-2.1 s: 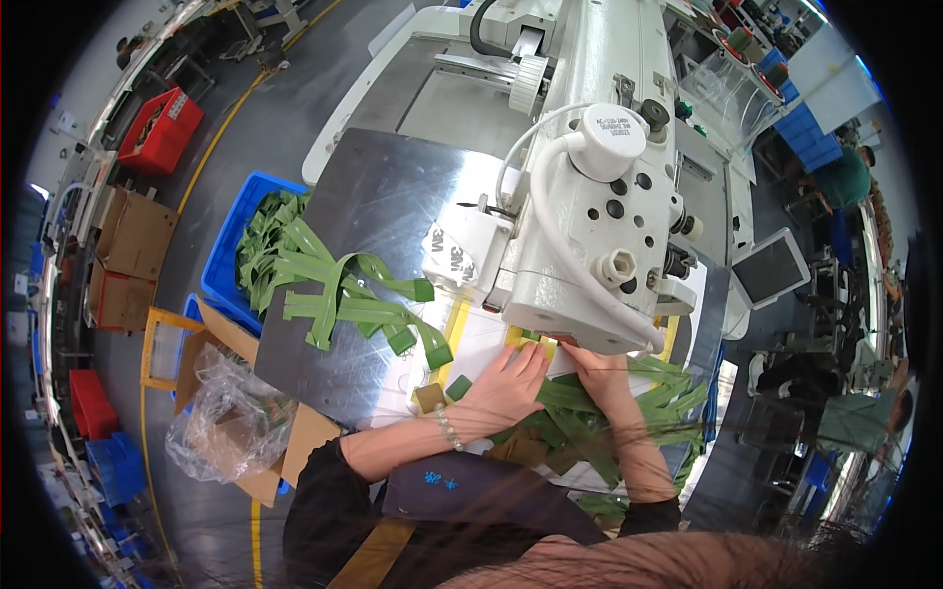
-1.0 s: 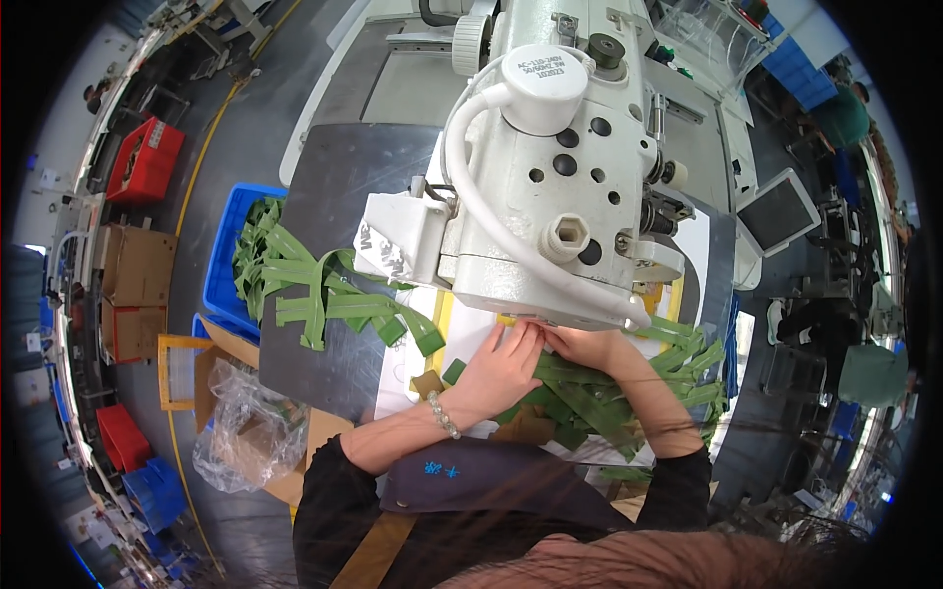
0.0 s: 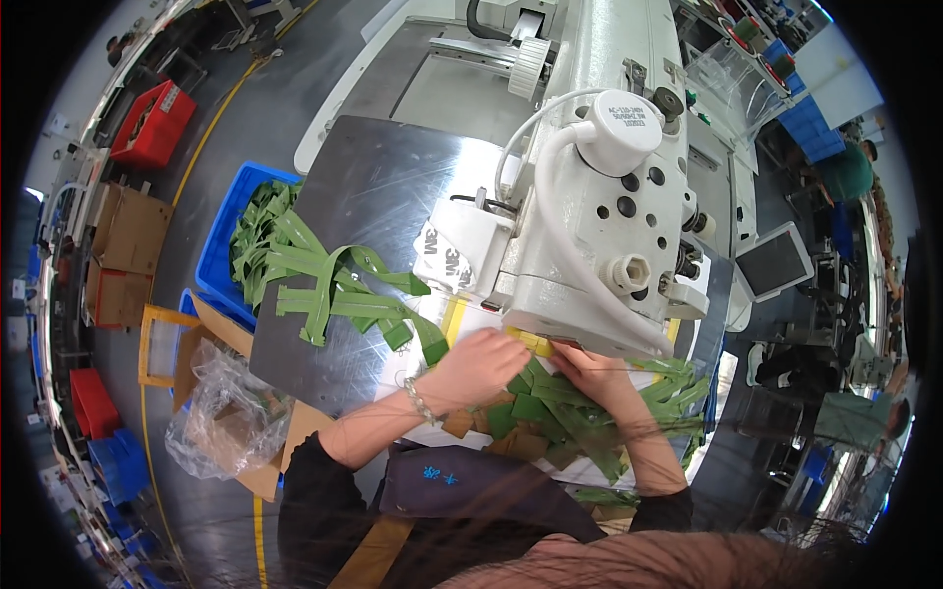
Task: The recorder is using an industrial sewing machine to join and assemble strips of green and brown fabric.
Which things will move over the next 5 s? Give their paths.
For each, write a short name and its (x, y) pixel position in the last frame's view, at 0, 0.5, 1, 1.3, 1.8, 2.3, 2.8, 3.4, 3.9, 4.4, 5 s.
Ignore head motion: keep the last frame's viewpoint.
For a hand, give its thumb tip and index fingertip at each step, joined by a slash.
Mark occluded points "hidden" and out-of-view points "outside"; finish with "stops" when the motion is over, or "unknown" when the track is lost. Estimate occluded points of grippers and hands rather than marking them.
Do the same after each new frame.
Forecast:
green fabric strap: (659, 368) (663, 368) (667, 368) (656, 363) (652, 361) (652, 359) (651, 359) (652, 356) (653, 356) (661, 351) (665, 335)
left hand: (517, 375)/(526, 348) (503, 334)/(520, 332) (503, 335)/(532, 325) (511, 336)/(538, 323) (508, 344)/(522, 317) (508, 342)/(522, 315) (501, 337)/(522, 317) (500, 332)/(520, 316) (499, 332)/(518, 316) (497, 326)/(503, 302) (507, 298)/(519, 264)
right hand: (554, 361)/(556, 346) (555, 361)/(556, 344) (555, 362)/(555, 342) (545, 353)/(546, 331) (543, 347)/(544, 327) (541, 347)/(545, 328) (541, 347)/(543, 332) (537, 348)/(543, 330) (536, 349)/(542, 331) (538, 346)/(544, 333) (553, 334)/(556, 315)

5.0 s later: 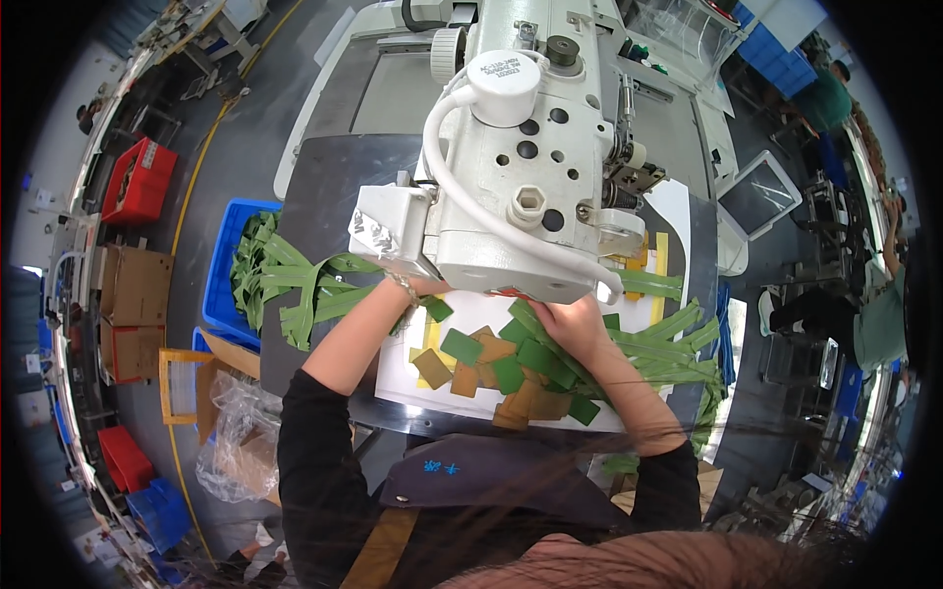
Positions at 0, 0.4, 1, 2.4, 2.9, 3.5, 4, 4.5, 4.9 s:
green fabric strap: (648, 284) (650, 283) (640, 307) (376, 283) (379, 284) (377, 302) (373, 299) (368, 299) (364, 255)
left hand: (484, 277)/(491, 243) (497, 294)/(496, 269) (493, 314)/(475, 282) (489, 306)/(480, 307) (491, 308)/(487, 303) (514, 325)/(519, 298) (512, 321)/(515, 296) (462, 327)/(466, 294) (321, 251)/(338, 236)
right hand: (536, 304)/(535, 285) (537, 307)/(537, 289) (549, 278)/(558, 256) (540, 309)/(518, 296) (533, 319)/(527, 309) (590, 344)/(589, 338) (576, 333)/(572, 316) (443, 373)/(421, 343) (475, 396)/(446, 369)

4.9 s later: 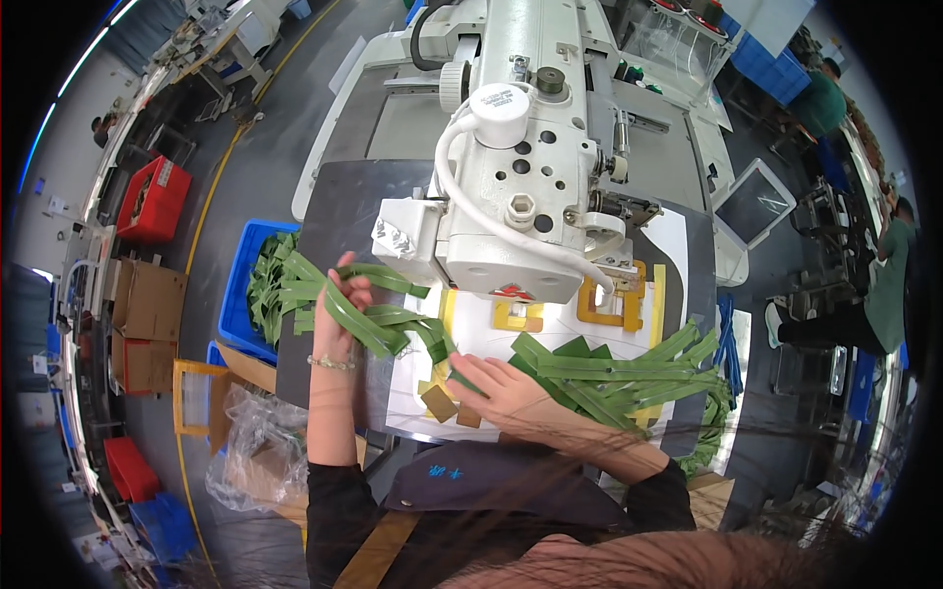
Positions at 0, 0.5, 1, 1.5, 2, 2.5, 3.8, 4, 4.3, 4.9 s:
green and brown square patch: (439, 402) (439, 402) (440, 402) (518, 403) (515, 395) (512, 376) (517, 370) stops
left hand: (337, 270)/(352, 257) (418, 401)/(428, 380) (433, 417)/(438, 392) (501, 427)/(507, 407) (507, 418)/(511, 401) (506, 381)/(497, 379) (517, 374)/(506, 376) (518, 376)/(506, 376) (517, 377)/(504, 376) (520, 376)/(496, 381)
right hand: (483, 405)/(455, 379) (536, 416)/(531, 388) (522, 422)/(516, 391) (528, 399)/(535, 402) (518, 390)/(522, 391) (513, 392)/(516, 374) (522, 385)/(530, 381) (521, 386)/(530, 382) (524, 384)/(530, 379) (527, 377)/(528, 375)

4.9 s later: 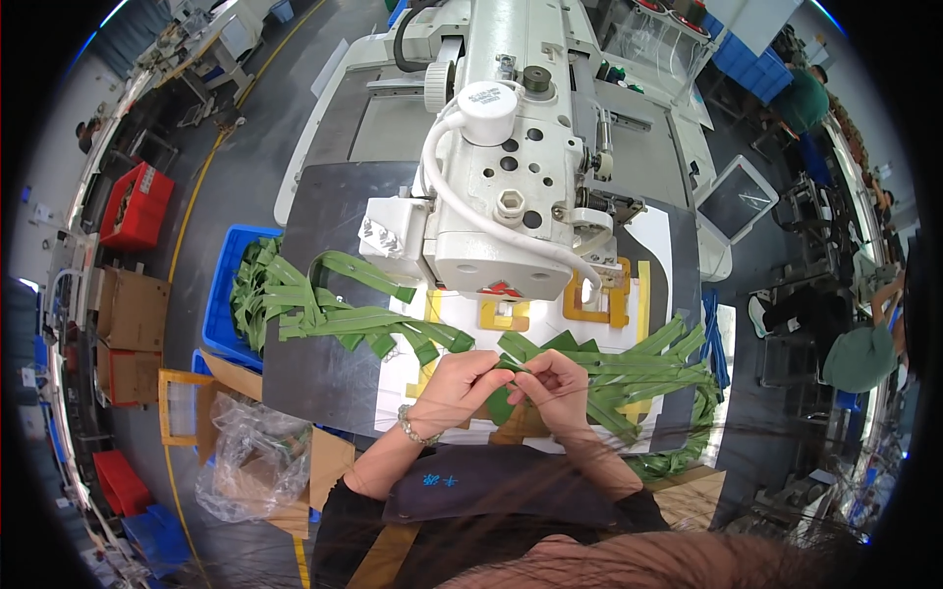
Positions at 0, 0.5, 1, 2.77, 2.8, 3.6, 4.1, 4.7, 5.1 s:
green and brown square patch: (508, 362) (509, 362) (505, 364) (497, 307) (498, 307) (498, 307) (498, 308) hidden hidden
left hand: (510, 375)/(486, 381) (515, 374)/(488, 379) (505, 379)/(483, 379) (500, 351)/(495, 333) (500, 352)/(497, 332) (494, 342)/(495, 315) (469, 339)/(480, 314) (469, 337)/(478, 322) (470, 337)/(480, 325)
right hand: (517, 376)/(518, 374) (520, 373)/(524, 373) (512, 379)/(525, 381) (503, 303)/(510, 313) (503, 303)/(510, 314) (503, 305)/(513, 313) (533, 329)/(516, 315) (525, 341)/(522, 330) (522, 340)/(519, 329)

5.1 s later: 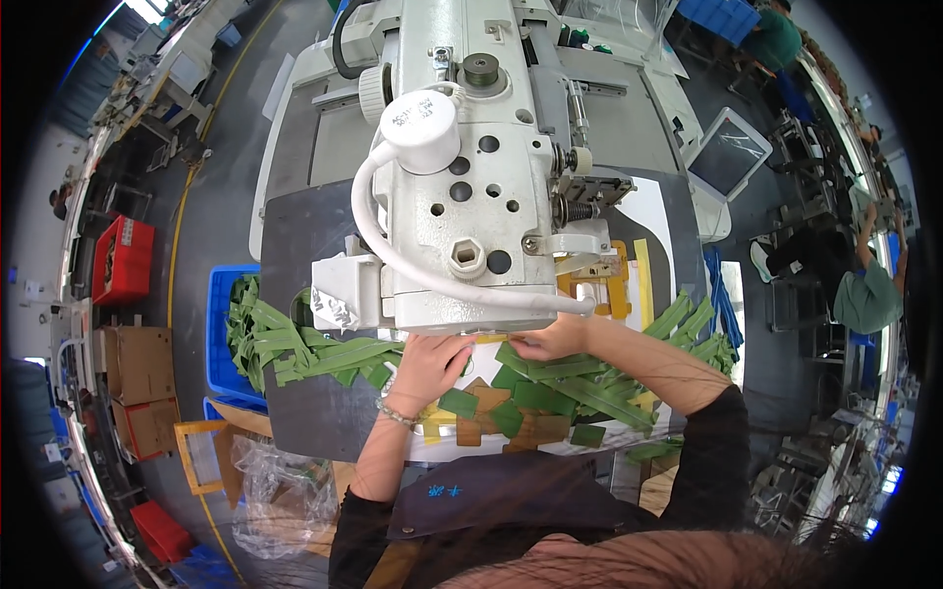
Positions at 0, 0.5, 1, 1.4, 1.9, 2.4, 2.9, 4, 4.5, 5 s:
green fabric strap: hidden (553, 370) (577, 361) (583, 361) (565, 309) (561, 305) (557, 306) (629, 304) stops
left hand: (467, 351)/(475, 337) (466, 370)/(478, 354) (546, 368)/(549, 355) (546, 377)/(545, 374) (519, 349)/(516, 323) (525, 360)/(518, 323) (526, 363)/(520, 325) (523, 380)/(521, 342) stops
right hand: (521, 345)/(516, 334) (541, 329)/(527, 317) (602, 371)/(600, 350) (625, 357)/(629, 346) (612, 326)/(609, 308) (613, 315)/(610, 300) (610, 309)/(602, 296) (546, 324)/(535, 313) stops

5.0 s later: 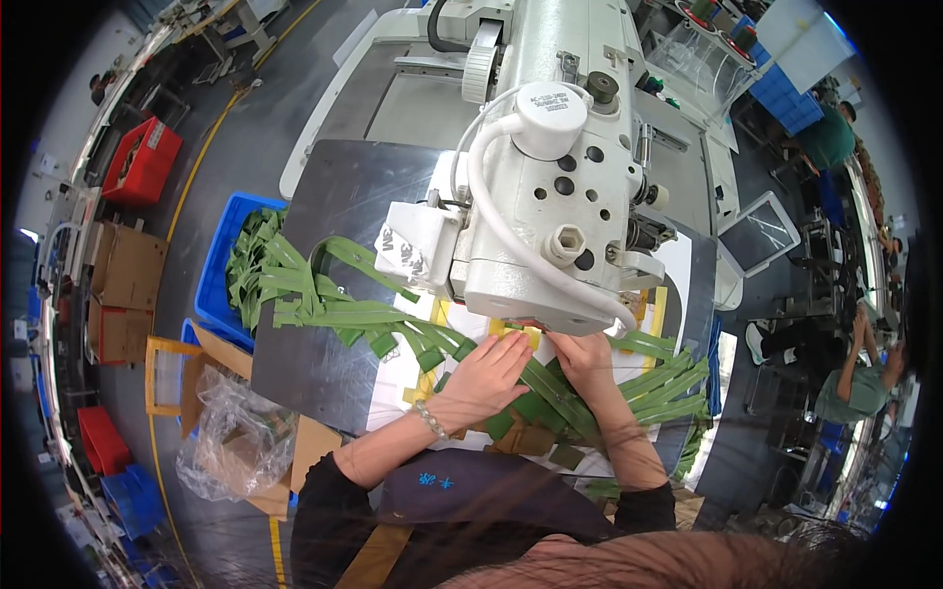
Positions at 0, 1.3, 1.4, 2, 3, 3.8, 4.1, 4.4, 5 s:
left hand: (523, 390)/(529, 349) (526, 395)/(529, 348) (526, 394)/(529, 348) (529, 395)/(529, 348) (477, 355)/(492, 339) (468, 334)/(487, 321) (476, 332)/(495, 319) (480, 338)/(495, 325) (480, 324)/(504, 320)
right hand: (557, 345)/(549, 331) (558, 345)/(553, 337) (561, 347)/(549, 333) (561, 349)/(555, 334) (541, 359)/(535, 341) (539, 353)/(532, 340) (543, 352)/(539, 338) (543, 356)/(543, 343) (532, 334)/(529, 331)

